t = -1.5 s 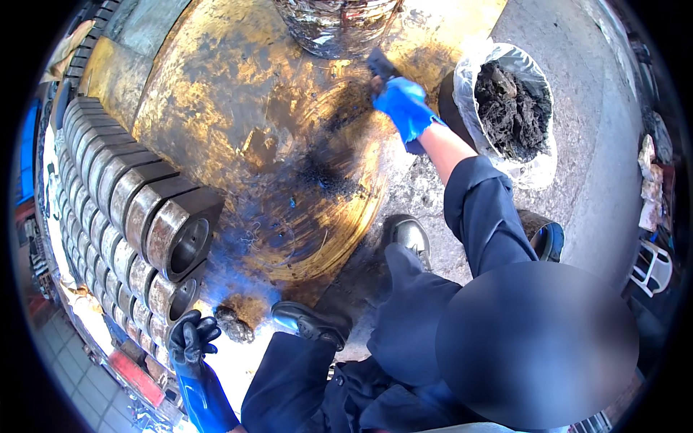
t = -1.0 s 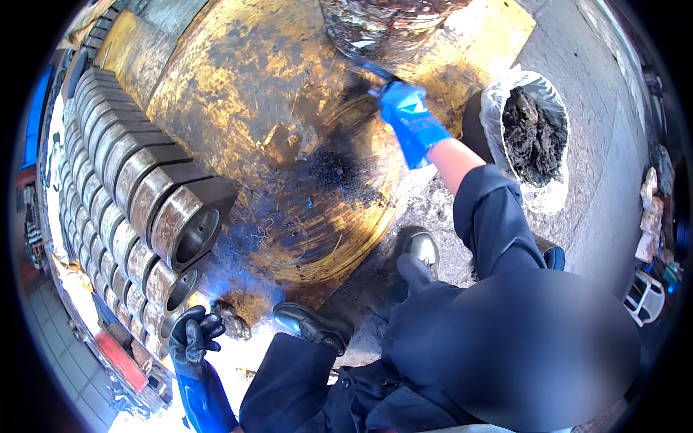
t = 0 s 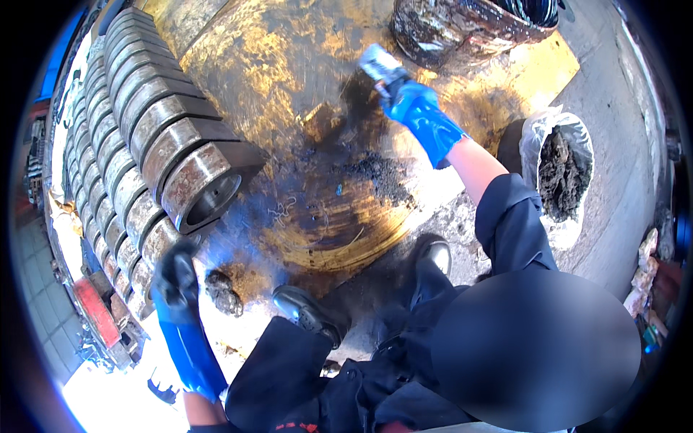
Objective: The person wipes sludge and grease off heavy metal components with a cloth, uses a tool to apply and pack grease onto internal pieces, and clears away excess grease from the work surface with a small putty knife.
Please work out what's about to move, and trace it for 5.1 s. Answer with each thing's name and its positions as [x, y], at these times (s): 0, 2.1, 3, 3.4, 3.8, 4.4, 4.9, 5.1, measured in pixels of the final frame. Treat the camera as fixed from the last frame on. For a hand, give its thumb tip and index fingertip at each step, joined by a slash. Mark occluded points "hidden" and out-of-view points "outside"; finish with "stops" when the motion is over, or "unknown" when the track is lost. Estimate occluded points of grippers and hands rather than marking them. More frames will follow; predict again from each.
metal trowel with wooden handle: [387, 73] [340, 168] [358, 134] [489, 163] [444, 171] [353, 167] [431, 209] [374, 205]
left hand: [181, 259]/[178, 243] [178, 158]/[161, 147] stops
right hand: [379, 88]/[377, 77] [358, 175]/[366, 168] [378, 114]/[368, 111] [479, 168]/[486, 160] [436, 191]/[451, 175] [356, 185]/[356, 179] [431, 222]/[441, 205] [378, 221]/[383, 212]

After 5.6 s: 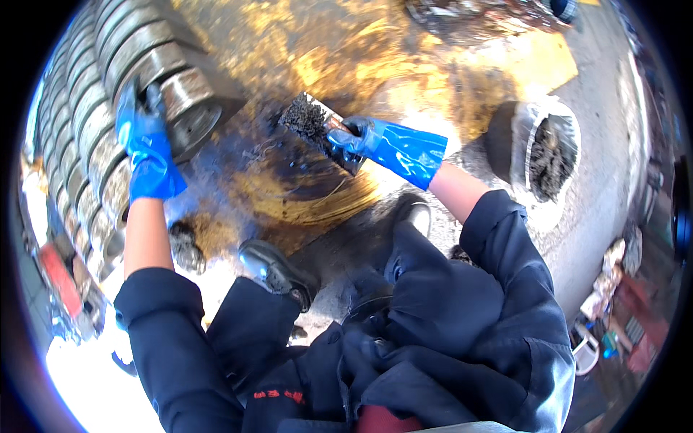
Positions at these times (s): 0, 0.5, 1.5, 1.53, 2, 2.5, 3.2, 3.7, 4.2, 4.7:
metal trowel with wooden handle: [327, 132] [563, 174] [446, 80] [443, 81] [380, 55] [341, 96] [433, 62] [333, 115] [417, 122] [463, 216]
right hand: [334, 133]/[339, 143] [566, 173]/[557, 177] [442, 100]/[446, 95] [438, 100]/[442, 94] [363, 83]/[366, 76] [355, 114]/[353, 111] [425, 67]/[433, 70] [347, 109]/[339, 101] [428, 131]/[426, 118] [465, 221]/[466, 229]

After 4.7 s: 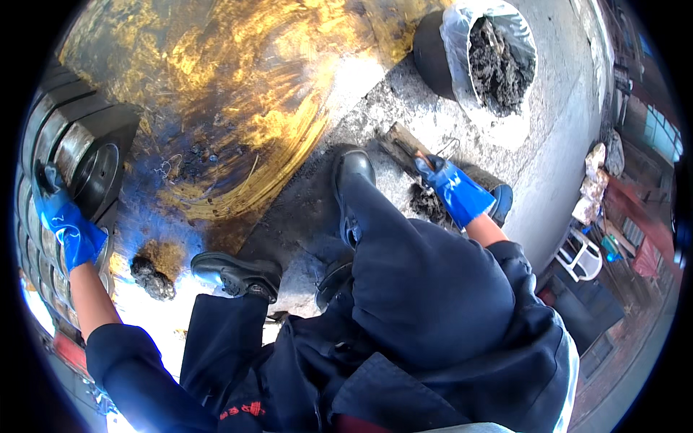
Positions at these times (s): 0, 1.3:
metal trowel with wooden handle: [412, 153] [387, 130]
right hand: [415, 157]/[419, 166] [394, 139]/[398, 140]

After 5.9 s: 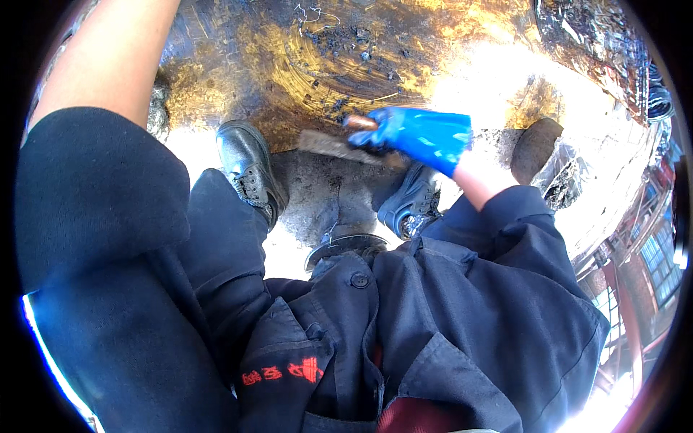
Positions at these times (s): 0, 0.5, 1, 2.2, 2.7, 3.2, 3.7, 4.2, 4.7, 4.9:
metal trowel with wooden handle: [346, 144] [367, 89] [236, 110] [328, 14] [305, 40] [226, 55] [277, 21] [218, 48] [294, 12] [364, 27]
right hand: [350, 144]/[362, 136] [359, 89]/[366, 90] [247, 107]/[258, 109] [319, 29]/[309, 38] [300, 65]/[321, 53] [240, 66]/[243, 68] [282, 21]/[278, 23] [228, 47]/[230, 54] [301, 9]/[300, 19] [376, 25]/[368, 25]

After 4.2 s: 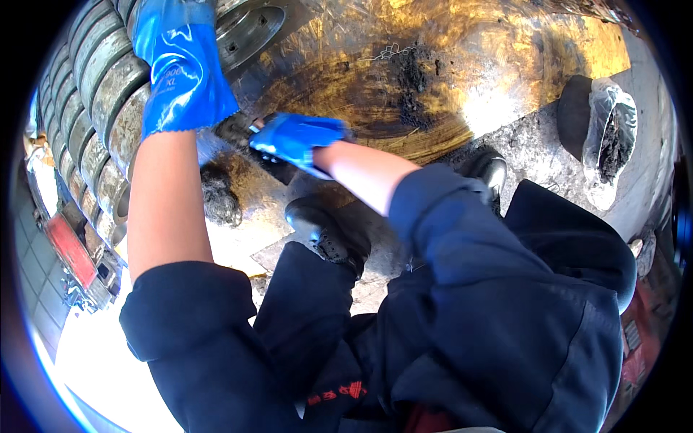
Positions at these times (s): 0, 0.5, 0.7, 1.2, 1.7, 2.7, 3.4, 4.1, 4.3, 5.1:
metal trowel with wooden handle: [253, 143] [300, 86] [366, 72] [229, 148] [308, 80] [329, 169] [470, 59] [496, 119] [467, 105] [430, 67]
left hand: outside outside outside outside outside outside outside [354, 30]/outside [397, 79]/[390, 36] [406, 40]/[407, 41]
right hand: [260, 140]/[265, 143] [304, 81]/[308, 89] [374, 66]/[368, 68] [241, 162]/[243, 160] [316, 87]/[309, 89] [333, 167]/[342, 166] [445, 39]/[451, 52] [494, 123]/[493, 114] [476, 111]/[480, 110] [436, 77]/[441, 72]

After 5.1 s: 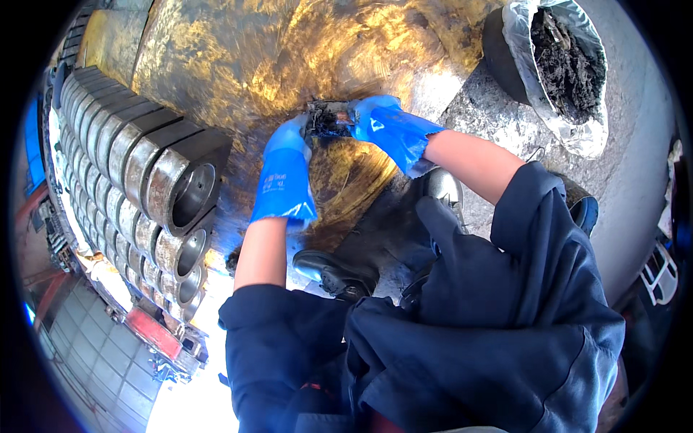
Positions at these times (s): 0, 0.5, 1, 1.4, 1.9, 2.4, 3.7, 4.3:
metal trowel with wooden handle: [338, 119] [396, 86] [496, 64] [412, 42] [308, 75] [350, 75] [316, 129] [414, 105]
left hand: [302, 114]/[307, 111] [296, 161]/[297, 144] [319, 186]/[316, 170] [328, 184]/[327, 169] [329, 182]/[332, 175] [328, 190]/[322, 174] [341, 190]/[337, 182] [339, 181]/[335, 181]
right hand: [345, 126]/[352, 116] [412, 98]/[423, 99] [505, 63]/[500, 78] [403, 52]/[415, 46] [313, 89]/[326, 84] [366, 89]/[372, 82] [326, 131]/[330, 128] [426, 115]/[421, 97]

